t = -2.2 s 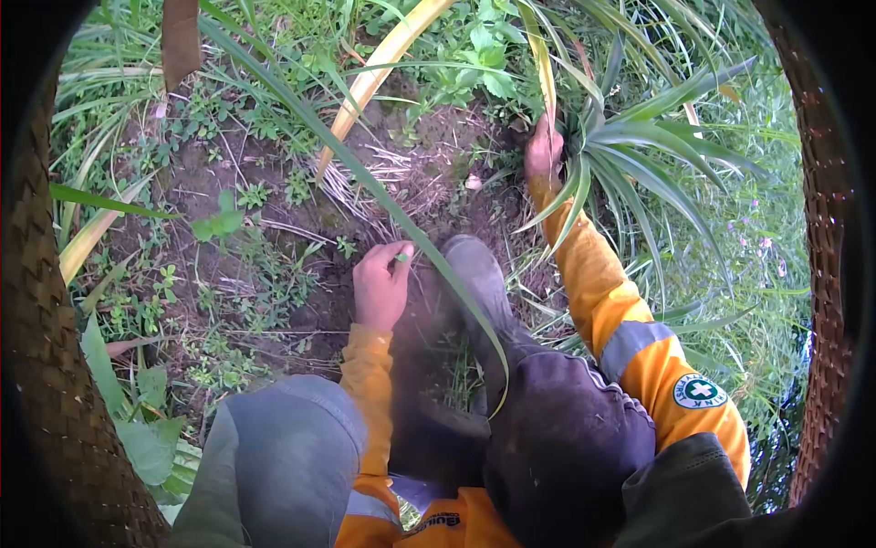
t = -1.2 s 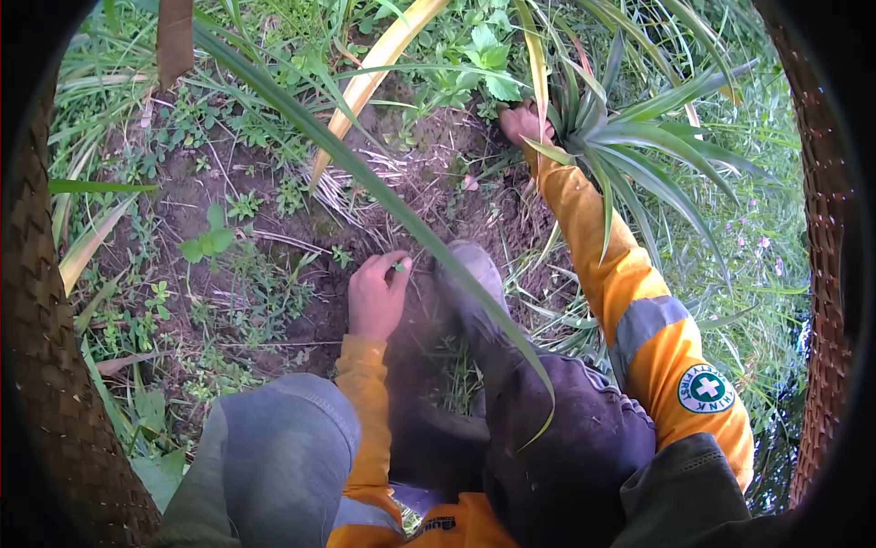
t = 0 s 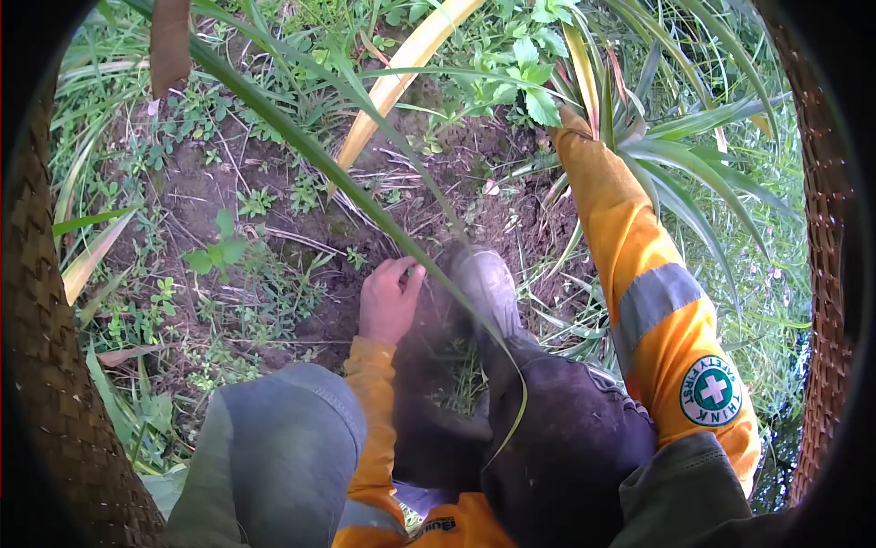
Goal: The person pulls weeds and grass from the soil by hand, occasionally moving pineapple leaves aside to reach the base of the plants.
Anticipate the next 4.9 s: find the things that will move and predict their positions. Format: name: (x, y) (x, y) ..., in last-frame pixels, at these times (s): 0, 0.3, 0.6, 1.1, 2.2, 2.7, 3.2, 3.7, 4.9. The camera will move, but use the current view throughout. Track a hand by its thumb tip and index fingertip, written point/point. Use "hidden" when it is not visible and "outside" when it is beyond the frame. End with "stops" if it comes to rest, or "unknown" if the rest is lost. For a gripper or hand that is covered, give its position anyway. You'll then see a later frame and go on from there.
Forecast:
left hand: (420, 269)/(416, 259) (421, 267)/(416, 258) (423, 270)/(418, 261) (356, 272)/(315, 253) (358, 265)/(316, 249) stops
right hand: (545, 105)/(547, 100) (544, 106)/(547, 100) (541, 107)/(545, 100) (530, 128)/(539, 87) (531, 280)/(541, 267) (539, 197)/(540, 163) (515, 155)/(520, 137) (488, 82)/(517, 63) (489, 37)/(496, 41)

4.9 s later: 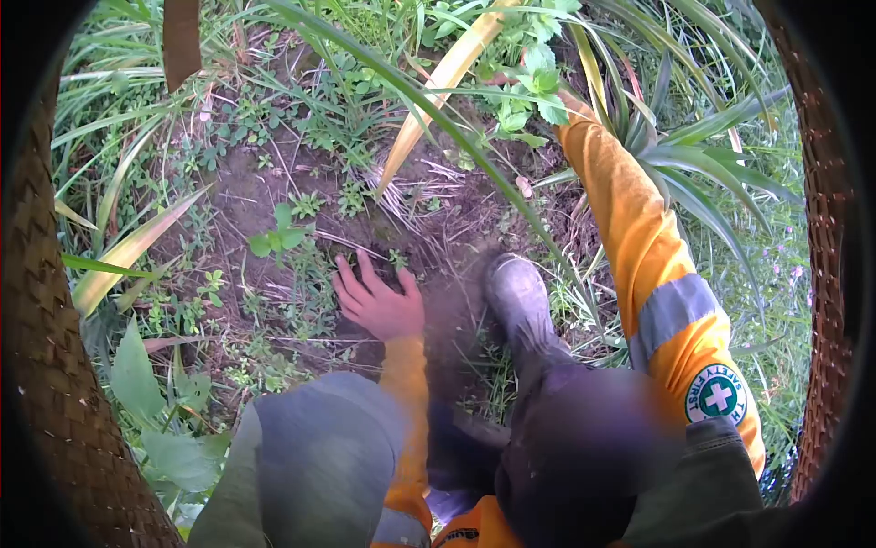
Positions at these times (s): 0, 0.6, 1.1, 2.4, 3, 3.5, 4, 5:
broad-leaved weed clump: (531, 79) (504, 121) (489, 153) (512, 231) hidden hidden hidden hidden
leafy weed sprig: hidden hidden hidden hidden (531, 106) (359, 190) (376, 250) (378, 249)
left hand: (399, 267)/(359, 251) (398, 268)/(358, 251) (399, 267)/(360, 250) (402, 268)/(360, 252) (540, 124)/(518, 115) (387, 217)/(406, 237) (370, 282)/(365, 288) (372, 284)/(366, 286)
right hand: (515, 55)/(522, 59) (476, 45)/(487, 51) (471, 44)/(480, 56) (542, 275)/(551, 259) (552, 302)/(570, 254) (513, 128)/(537, 103) (477, 97)/(482, 82) (446, 47)/(444, 41)

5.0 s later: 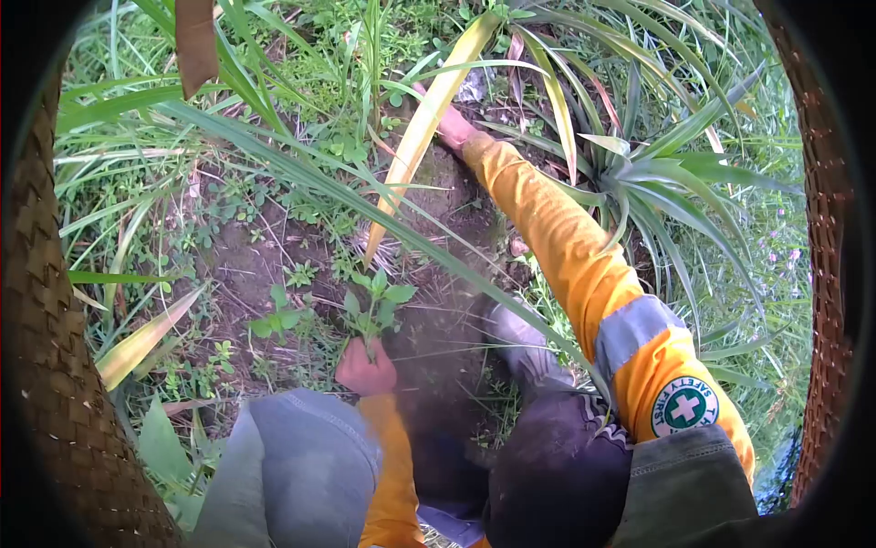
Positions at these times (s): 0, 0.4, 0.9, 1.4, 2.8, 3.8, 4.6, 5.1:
leafy weed sprig: (374, 304) (379, 303) (378, 306) (386, 304) (380, 304) (416, 319) hidden hidden
left hand: (372, 337)/(367, 340) (373, 337)/(368, 343) (376, 338)/(368, 344) (370, 343)/(368, 353) (374, 336)/(369, 345) (448, 356)/(442, 351) (458, 373)/(447, 362) (362, 323)/(348, 308)
right hand: (412, 93)/(410, 85) (433, 79)/(444, 55) (463, 44)/(480, 25) (431, 45)/(455, 19) (436, 37)/(441, 39) (476, 388)/(473, 376) (448, 137)/(452, 132) (491, 120)/(522, 100)

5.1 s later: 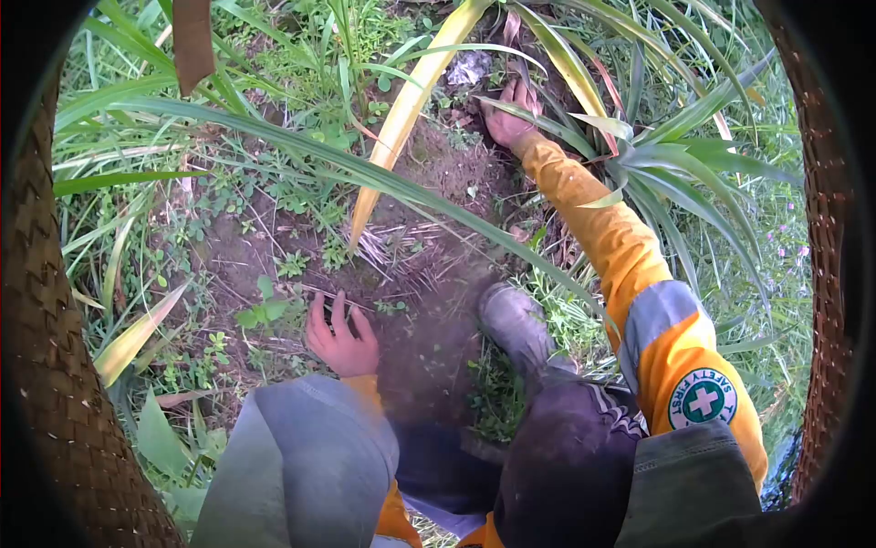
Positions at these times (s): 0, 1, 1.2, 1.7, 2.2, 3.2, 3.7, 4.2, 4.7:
long yellow pineapple leaf: (404, 112) (404, 112) (404, 112) (404, 112) (404, 112) (498, 112) (377, 85) (393, 86) (432, 99)
right hand: (482, 100)/(513, 78) (461, 50)/(478, 39) (461, 26)/(462, 23) (475, 30)/(459, 36) (355, 48)/outside (387, 15)/(394, 11) (302, 80)/(286, 59) (313, 72)/(319, 67) (422, 43)/(407, 47)

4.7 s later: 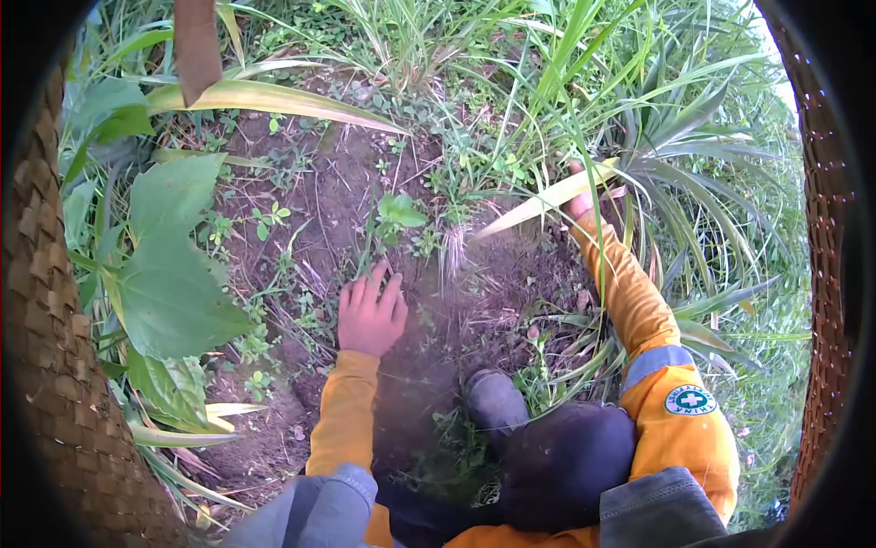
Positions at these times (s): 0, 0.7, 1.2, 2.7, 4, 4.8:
tall grass clump: (534, 116) (534, 116) (445, 165) (418, 156) (390, 529) hidden
long yellow pineapple leaf: (550, 197) (580, 240) (539, 197) (537, 215) stops
left hand: (395, 297)/(397, 275) (395, 299)/(398, 277) (389, 296)/(384, 276) (327, 271)/(356, 294) (352, 343)/(341, 319) (356, 462)/(340, 465)
right hand: (564, 160)/(551, 156) (547, 167)/(532, 165) (435, 217)/(458, 168) (454, 173)/(457, 166) (388, 494)/(371, 485) (377, 314)/(393, 309)

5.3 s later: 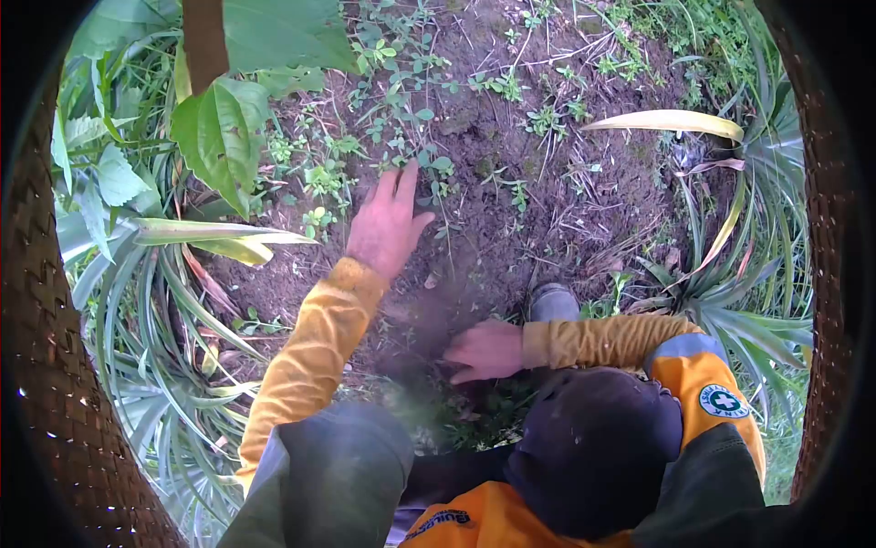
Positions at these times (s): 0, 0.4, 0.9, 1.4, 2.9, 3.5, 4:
small green weed tuft: (546, 122) (546, 122) (546, 122) (546, 122) (620, 151) (559, 219) (599, 78)
left hand: (425, 206)/(416, 165) (451, 180)/(448, 169) (445, 224)/(438, 201) (498, 246)/(498, 233) (564, 105)/(571, 82) (572, 99)/(574, 69) (573, 129)/(574, 113)
right hand: (459, 375)/(465, 359) (497, 190)/(494, 161) (457, 369)/(445, 364) (519, 195)/(513, 186) (616, 148)/(611, 142) (578, 219)/(567, 198) (606, 75)/(605, 60)

